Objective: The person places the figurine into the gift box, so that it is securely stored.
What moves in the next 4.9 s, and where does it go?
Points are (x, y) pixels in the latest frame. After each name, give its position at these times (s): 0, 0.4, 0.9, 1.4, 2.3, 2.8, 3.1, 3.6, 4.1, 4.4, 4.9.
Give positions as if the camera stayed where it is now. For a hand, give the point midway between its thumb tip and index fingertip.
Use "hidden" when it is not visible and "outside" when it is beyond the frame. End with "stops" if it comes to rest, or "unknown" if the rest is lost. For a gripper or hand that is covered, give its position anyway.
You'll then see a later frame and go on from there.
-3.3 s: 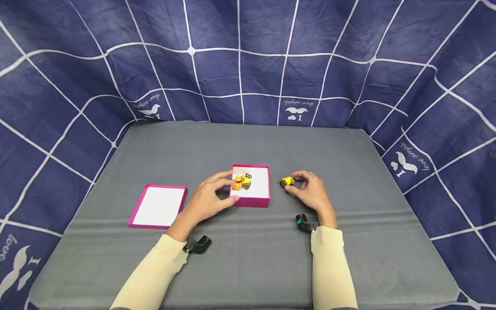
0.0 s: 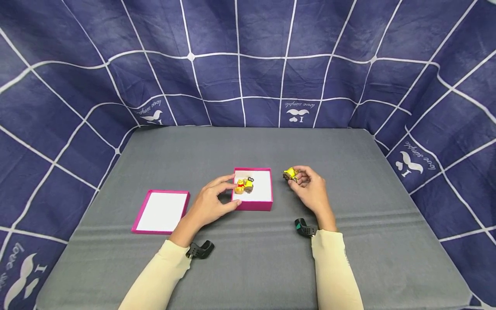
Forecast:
yellow and dark gray toy figurine: (290, 174) (287, 172) (283, 171) (273, 168) (256, 178) (254, 182) (253, 185) (255, 186) (255, 190) stops
right hand: (290, 176) (287, 174) (283, 173) (272, 171) (256, 181) (253, 186) (253, 188) (255, 189) (254, 192) (254, 195) (254, 196)

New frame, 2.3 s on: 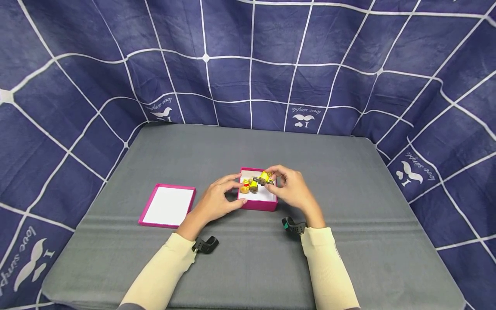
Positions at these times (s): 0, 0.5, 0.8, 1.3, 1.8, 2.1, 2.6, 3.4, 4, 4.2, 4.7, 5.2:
yellow and dark gray toy figurine: (264, 178) (262, 182) (261, 185) (262, 186) (262, 189) stops
right hand: (263, 181) (260, 185) (260, 188) (262, 189) (261, 192) (260, 194) (260, 196) (259, 195) (259, 194) stops

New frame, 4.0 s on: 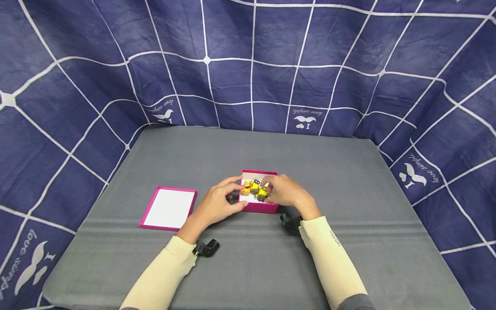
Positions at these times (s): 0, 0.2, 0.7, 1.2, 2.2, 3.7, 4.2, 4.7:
left hand: (242, 197) (242, 197) (243, 198) (242, 198) (242, 195) (157, 188) (142, 198) (144, 212)
right hand: (261, 196) (261, 196) (261, 195) (260, 192) (260, 189) (221, 204) (199, 215) (191, 216)

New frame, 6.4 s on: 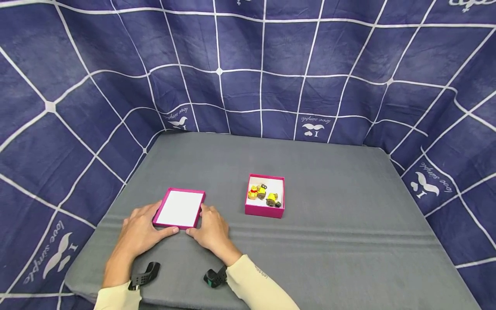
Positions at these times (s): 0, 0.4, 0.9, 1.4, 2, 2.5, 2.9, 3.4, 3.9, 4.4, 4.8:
pink gift box lid with white interior: (180, 208) (180, 206) (182, 197) (187, 186) (199, 172) (216, 159) (236, 148) (249, 145) (259, 144) (265, 149) (268, 154)
left hand: (162, 217) (162, 215) (166, 207) (170, 196) (181, 180) (199, 167) (219, 155) (231, 153) (239, 155) (244, 159) (248, 167)
right hand: (189, 219) (189, 215) (192, 207) (199, 197) (211, 184) (227, 172) (245, 165) (257, 162) (266, 162) (272, 167) (276, 173)

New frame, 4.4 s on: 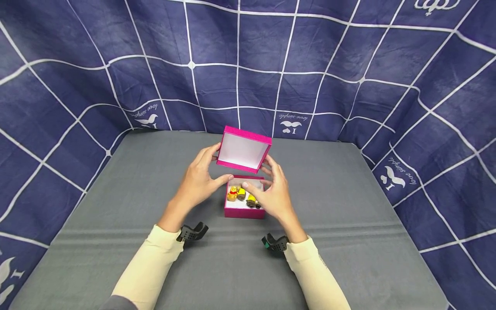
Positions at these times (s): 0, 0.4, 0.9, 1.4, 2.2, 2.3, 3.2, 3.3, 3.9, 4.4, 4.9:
pink gift box lid with white interior: (244, 150) (247, 155) (247, 161) (250, 171) (249, 180) (249, 180) (246, 187) stops
left hand: (222, 161) (227, 169) (227, 176) (230, 186) (230, 195) (229, 196) (226, 200) stops
right hand: (252, 169) (256, 174) (258, 179) (260, 188) (265, 193) (265, 194) (262, 198) stops

